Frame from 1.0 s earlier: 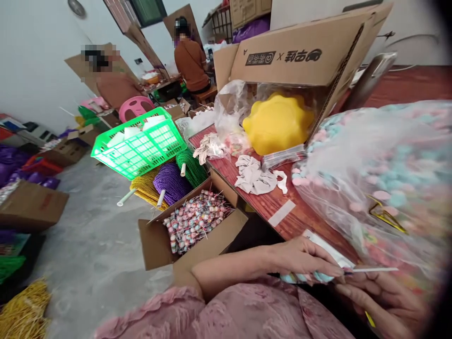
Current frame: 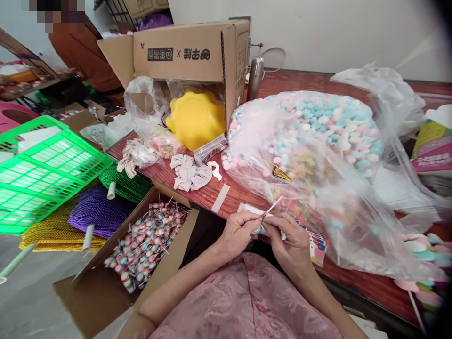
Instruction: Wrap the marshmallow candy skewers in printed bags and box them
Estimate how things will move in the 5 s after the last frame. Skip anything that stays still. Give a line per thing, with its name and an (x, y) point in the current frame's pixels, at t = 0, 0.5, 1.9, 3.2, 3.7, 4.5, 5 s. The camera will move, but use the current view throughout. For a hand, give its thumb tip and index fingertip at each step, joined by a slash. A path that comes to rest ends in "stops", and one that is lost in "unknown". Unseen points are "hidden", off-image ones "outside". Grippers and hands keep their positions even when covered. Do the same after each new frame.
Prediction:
marshmallow skewer in printed wrapper: (256, 230) (254, 232) (244, 267) (225, 236) hidden hidden hidden
white, red and pink marshmallow skewer: hidden hidden hidden hidden hidden (410, 271) outside
gold twist tie: (263, 217) (252, 220) hidden hidden hidden hidden hidden
left hand: (266, 220)/(270, 226) (260, 226)/(259, 235) (263, 290)/(260, 278) (223, 229)/(237, 230) (206, 225)/(210, 219) (277, 227)/(289, 223) (278, 222)/(289, 221)
right hand: (270, 225)/(263, 226) (264, 229)/(253, 223) (268, 271)/(259, 275) (228, 239)/(230, 244) (270, 258)/(257, 257) (428, 310)/(421, 317) outside

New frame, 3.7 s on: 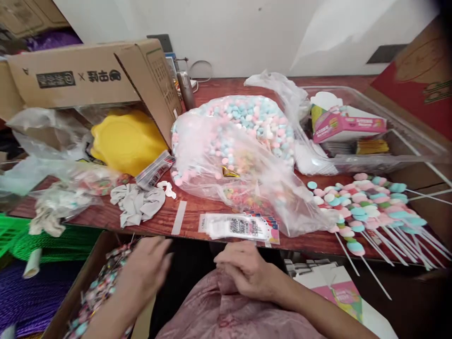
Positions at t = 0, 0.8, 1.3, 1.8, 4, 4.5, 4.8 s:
white, red and pink marshmallow skewer: hidden (334, 220) (356, 203) hidden (276, 227) (277, 230) (277, 231)
left hand: (167, 256)/(171, 247) (237, 227)/(246, 218) (235, 222)/(245, 217) (232, 229)/(237, 233) (231, 229)/(237, 231) (232, 225)/(232, 227) (235, 225)/(234, 227)
right hand: (226, 265)/(216, 270) (350, 245)/(348, 252) (404, 243)/(395, 240) unknown

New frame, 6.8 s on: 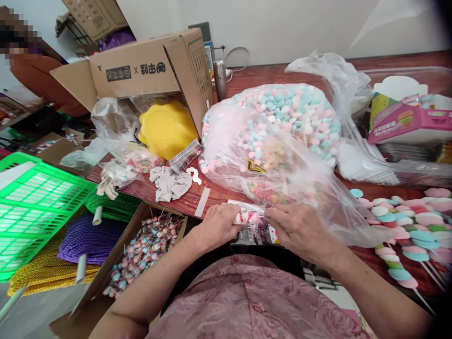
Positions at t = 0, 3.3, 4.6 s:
white, red and pink marshmallow skewer: (247, 218) (215, 258) (241, 216)
clear printed candy bag: (251, 219) (218, 256) (244, 214)
left hand: (243, 225)/(238, 220) (236, 248)/(229, 255) (247, 213)/(248, 224)

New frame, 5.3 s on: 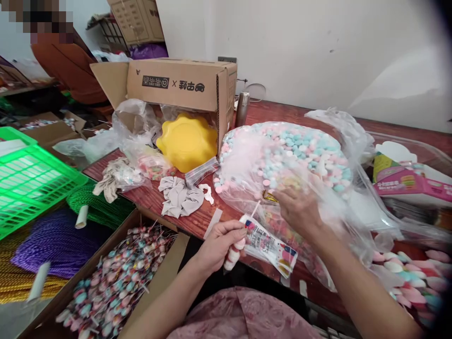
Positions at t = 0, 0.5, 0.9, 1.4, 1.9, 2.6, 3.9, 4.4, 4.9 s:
white, red and pink marshmallow skewer: (235, 251) (266, 286) (246, 256) (245, 271) (251, 265) (249, 266) (262, 248) (258, 261) (236, 262)
clear printed candy bag: (237, 248) (277, 279) (250, 248) (247, 268) (260, 259) (257, 259) (264, 245) (261, 260) (241, 263)
left hand: (250, 230)/(249, 236) (286, 275)/(281, 272) (261, 247)/(258, 251) (260, 253)/(253, 264) (263, 254)/(263, 269) (260, 257)/(255, 276) (279, 285)/(267, 278) (271, 252)/(278, 240) (234, 261)/(240, 258)

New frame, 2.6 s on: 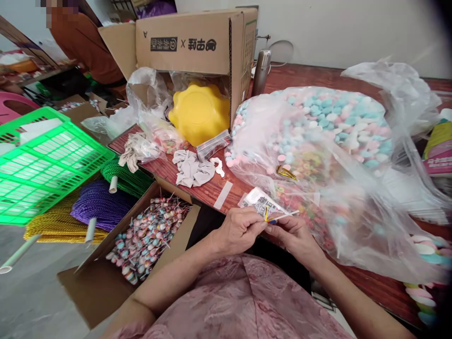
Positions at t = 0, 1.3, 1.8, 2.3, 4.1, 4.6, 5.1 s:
white, red and pink marshmallow skewer: (253, 230) (267, 214) (263, 226) (241, 226) hidden hidden hidden
blue, pink and green marshmallow skewer: (424, 303) (424, 303) (424, 303) (424, 303) (424, 303) (405, 274) (382, 240)
clear printed candy bag: (261, 224) (270, 211) (265, 225) (246, 226) hidden hidden hidden
clear printed candy bag: (263, 204) (263, 204) (263, 204) (263, 204) (263, 204) (263, 204) (280, 215)
left hand: (265, 222)/(259, 238) (280, 245)/(270, 239) (276, 217)/(285, 208) (239, 225)/(245, 224) (284, 231)/(287, 218) (281, 225)/(282, 223) (272, 230)/(278, 220)
right hand: (263, 227)/(262, 229) (281, 205)/(281, 215) unknown

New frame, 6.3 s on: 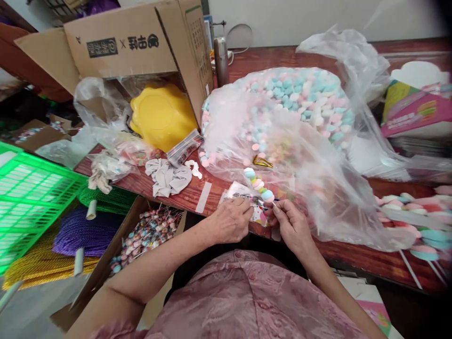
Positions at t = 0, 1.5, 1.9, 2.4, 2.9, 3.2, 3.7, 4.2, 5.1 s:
blue, pink and green marshmallow skewer: (258, 186) (258, 188) (284, 191) (281, 205) (280, 210) (276, 208) (286, 217) (285, 215) (260, 206)
clear printed candy bag: (247, 202) (252, 206) (256, 209) stops
left hand: (251, 221)/(251, 215) (237, 202)/(240, 206) (238, 199)/(235, 203) (237, 201)/(238, 204) (238, 203)/(237, 205) (239, 204)/(239, 206) (241, 205)/(242, 207) (243, 204)/(243, 205) (245, 208)/(244, 202)
right hand: (276, 207)/(274, 214) (276, 208)/(275, 215) (298, 219)/(296, 216) (310, 230)/(307, 231) (311, 234)/(308, 233) (308, 231)/(303, 229) (326, 243)/(318, 236) (322, 242)/(316, 237) (293, 214)/(283, 213)

